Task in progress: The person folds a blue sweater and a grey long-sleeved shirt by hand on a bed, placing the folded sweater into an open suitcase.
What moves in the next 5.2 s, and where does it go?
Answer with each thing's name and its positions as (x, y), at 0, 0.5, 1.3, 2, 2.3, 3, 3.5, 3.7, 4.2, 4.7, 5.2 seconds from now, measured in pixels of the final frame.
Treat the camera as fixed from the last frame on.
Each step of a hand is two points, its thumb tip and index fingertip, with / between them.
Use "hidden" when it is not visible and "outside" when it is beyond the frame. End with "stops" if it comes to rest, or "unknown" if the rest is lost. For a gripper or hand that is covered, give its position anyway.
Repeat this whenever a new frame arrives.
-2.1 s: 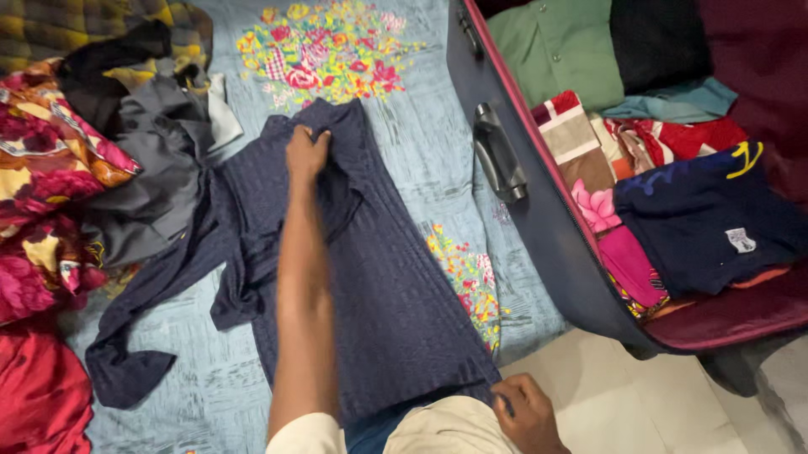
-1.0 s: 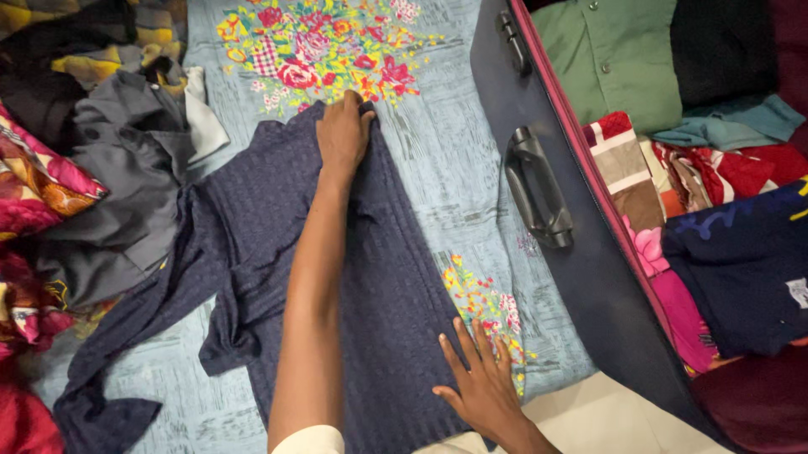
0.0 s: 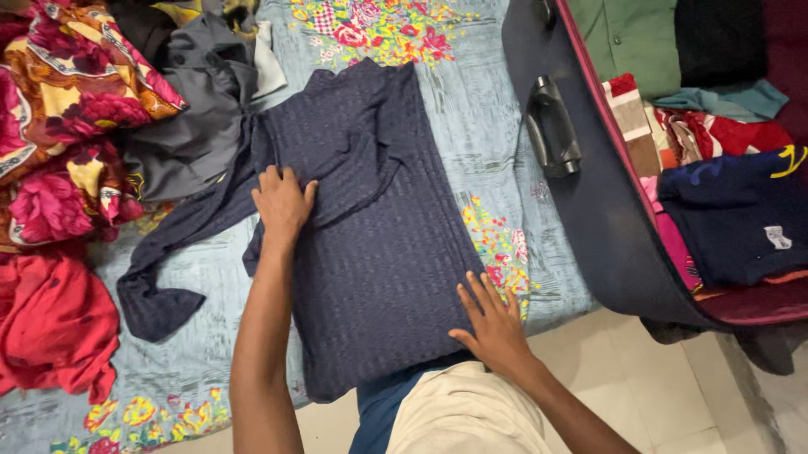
navy blue ribbed sweater: (366, 227) (367, 237) (363, 227) (373, 232) (373, 222) (374, 217) (387, 223) (384, 218) (375, 203) (381, 204) (396, 208)
left hand: (314, 186)/(291, 178) (271, 237)/(248, 231) (123, 244)/(130, 236) (484, 330)/(487, 315) (482, 354)/(478, 329) (390, 183)/(364, 157) (418, 101)/(396, 108) (417, 97)/(407, 97) (419, 101)/(402, 81) (417, 108)/(404, 83) (458, 171)/(427, 134)
right hand: (451, 332)/(462, 285) (379, 148)/(376, 127) (369, 147)/(367, 115) (404, 126)/(410, 133) (411, 122)/(422, 119) (466, 293)/(479, 283) (486, 340)/(496, 328) (481, 341)/(489, 331) (491, 344)/(499, 341) (515, 340)/(522, 328) (469, 317)/(475, 270)

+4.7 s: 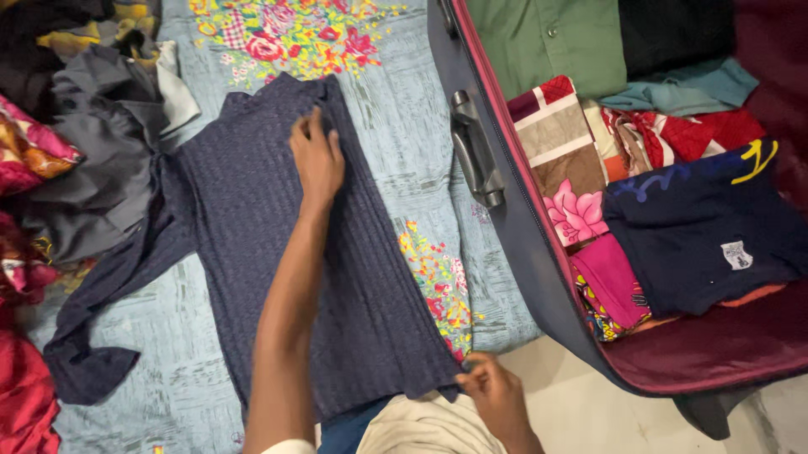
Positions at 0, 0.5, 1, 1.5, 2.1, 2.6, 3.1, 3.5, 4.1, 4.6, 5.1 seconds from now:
navy blue ribbed sweater: (303, 246) (318, 250) (305, 276) (292, 273) (290, 273) (277, 264) (290, 262) (287, 268) (340, 228) (335, 239) (291, 257)
left hand: (337, 132)/(319, 107) (388, 198)/(351, 161) (297, 302)/(249, 278) (271, 397)/(231, 386) (267, 396)/(229, 386) (248, 389)/(239, 390) (270, 415)/(259, 415) (321, 433)/(308, 428) (296, 371)/(295, 362) (87, 287)/(87, 292) (280, 393)/(280, 385)
right hand: (461, 376)/(470, 361) (404, 361)/(407, 311) (393, 363)/(393, 316) (347, 361)/(338, 320) (345, 354)/(339, 316) (312, 331)/(308, 307) (155, 238)/(130, 226) (103, 169)/(118, 153) (228, 148)/(242, 126) (269, 153)/(266, 129) (289, 131)/(286, 132)

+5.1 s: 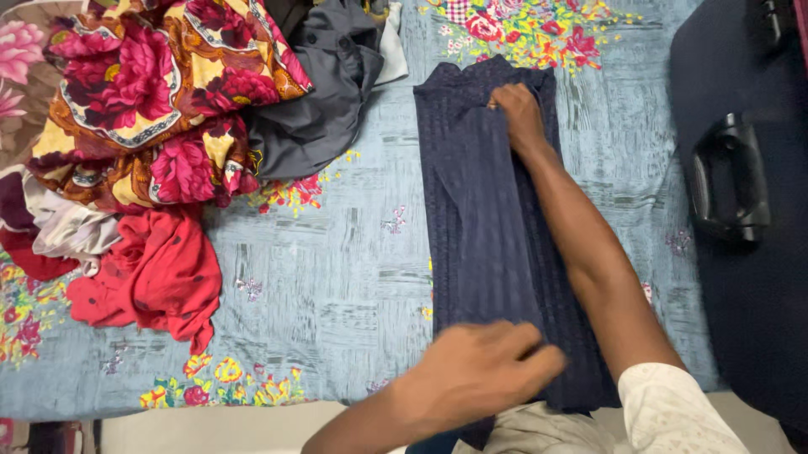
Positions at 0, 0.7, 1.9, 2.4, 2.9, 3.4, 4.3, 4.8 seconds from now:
navy blue ribbed sweater: (501, 233) (507, 224) (509, 234) (502, 232) (497, 236) (484, 232) (490, 243) (486, 236)
left hand: (530, 374)/(537, 366) (489, 363)/(479, 351) (368, 82)/(331, 68) (513, 402)/(507, 370) (449, 341)/(426, 328) (438, 348)/(428, 352) (488, 312)/(461, 272) (492, 342)/(454, 297)
right hand: (496, 103)/(493, 104) (498, 118)/(496, 99) (452, 166)/(454, 146) (475, 159)/(469, 126) (476, 167)/(474, 154) (419, 142)/(424, 131) (440, 190)/(450, 150) (442, 144)/(456, 106)

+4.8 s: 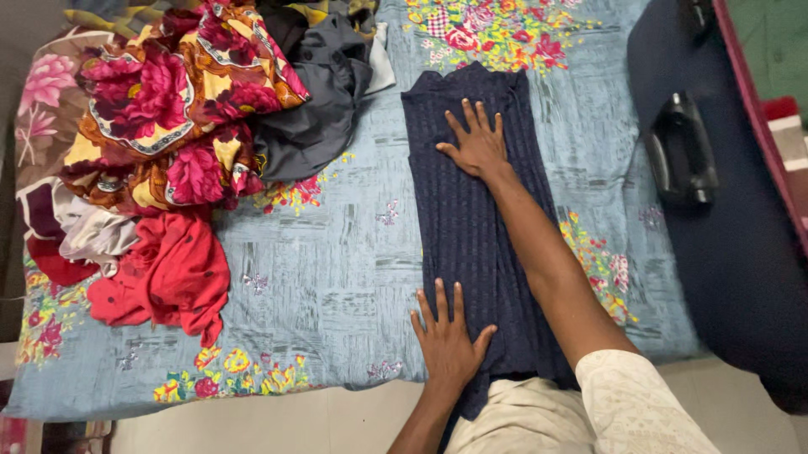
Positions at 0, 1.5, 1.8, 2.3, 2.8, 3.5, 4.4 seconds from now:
navy blue ribbed sweater: (482, 227) (497, 221) (489, 229) (492, 231) (496, 253) (491, 246) (494, 192)
left hand: (494, 325)/(455, 284) (510, 267)/(487, 227) (495, 375)/(475, 337) (456, 381)/(438, 385) (457, 419)/(422, 383) (427, 405)/(445, 392) (432, 220)/(433, 217)
right hand: (437, 146)/(448, 112) (502, 249)/(507, 211) (527, 337)/(530, 298) (583, 366)/(598, 364) (599, 397)/(617, 369) (601, 380)/(587, 369) (557, 199)/(556, 184)

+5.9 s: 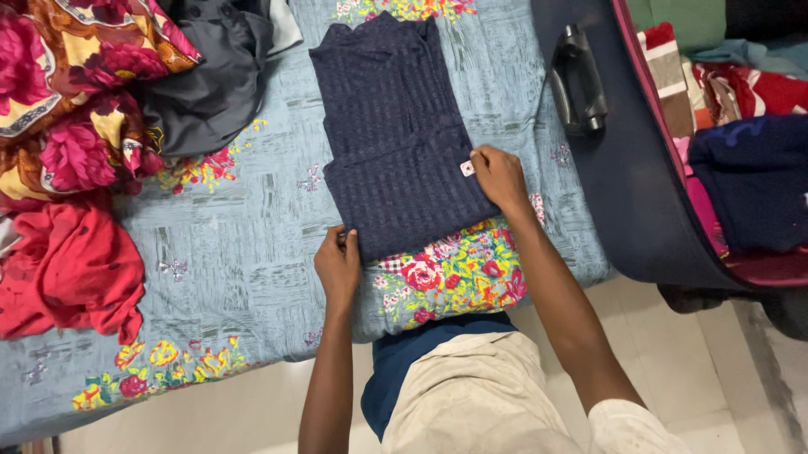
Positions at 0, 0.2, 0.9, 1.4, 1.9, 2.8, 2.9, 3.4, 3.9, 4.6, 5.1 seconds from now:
navy blue ribbed sweater: (398, 141) (400, 142) (402, 137) (414, 182) (412, 190) (413, 179) (410, 179) (410, 193) (414, 195) (416, 194) (414, 201)
left hand: (353, 231)/(345, 227) (353, 227)/(345, 225) (368, 257)/(369, 229) (368, 309)/(382, 289) (374, 223)/(350, 210) (373, 314)/(375, 278) (373, 311)/(378, 278) (371, 323)/(372, 296) (372, 232)/(343, 211) (362, 232)/(344, 208) (373, 278)/(357, 255)
right hand: (472, 155)/(475, 152) (466, 162)/(477, 155) (486, 210)/(503, 201) (508, 265)/(515, 262) (465, 188)/(478, 173) (500, 298)/(497, 260) (499, 294)/(495, 258) (515, 284)/(504, 266) (472, 209)/(485, 183) (481, 217)/(494, 185) (478, 221)/(486, 210)

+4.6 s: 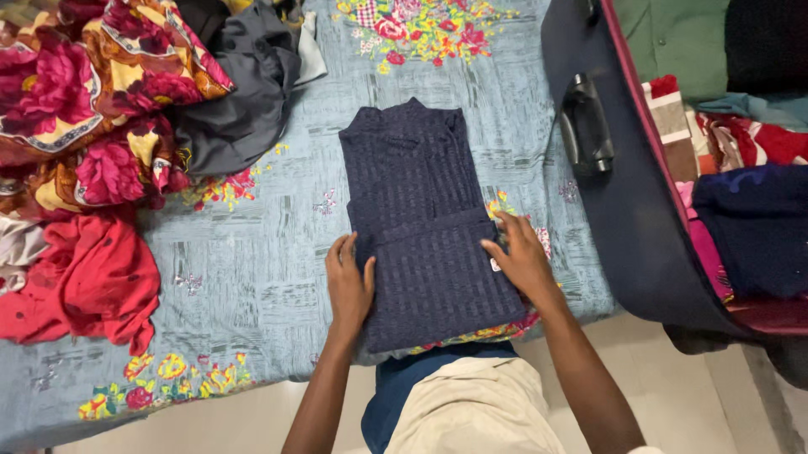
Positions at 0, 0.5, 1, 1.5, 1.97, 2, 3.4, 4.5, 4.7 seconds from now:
navy blue ribbed sweater: (423, 223) (420, 230) (420, 228) (420, 226) (420, 256) (420, 256) (409, 204) (392, 182) (390, 179)
left hand: (369, 259)/(352, 235) (378, 305)/(363, 281) (392, 367)/(375, 330) (372, 355)/(381, 326) (358, 357)/(365, 340) (358, 358)/(365, 343) (356, 175)/(338, 159) (383, 251)/(370, 220) (384, 240)/(368, 220)
right hand: (485, 248)/(498, 217) (483, 251)/(491, 240) (506, 338)/(499, 289) (520, 322)/(502, 294) (538, 341)/(522, 331) (538, 342)/(523, 331) (449, 163)/(450, 138) (441, 221)/(433, 200) (442, 224)/(435, 202)

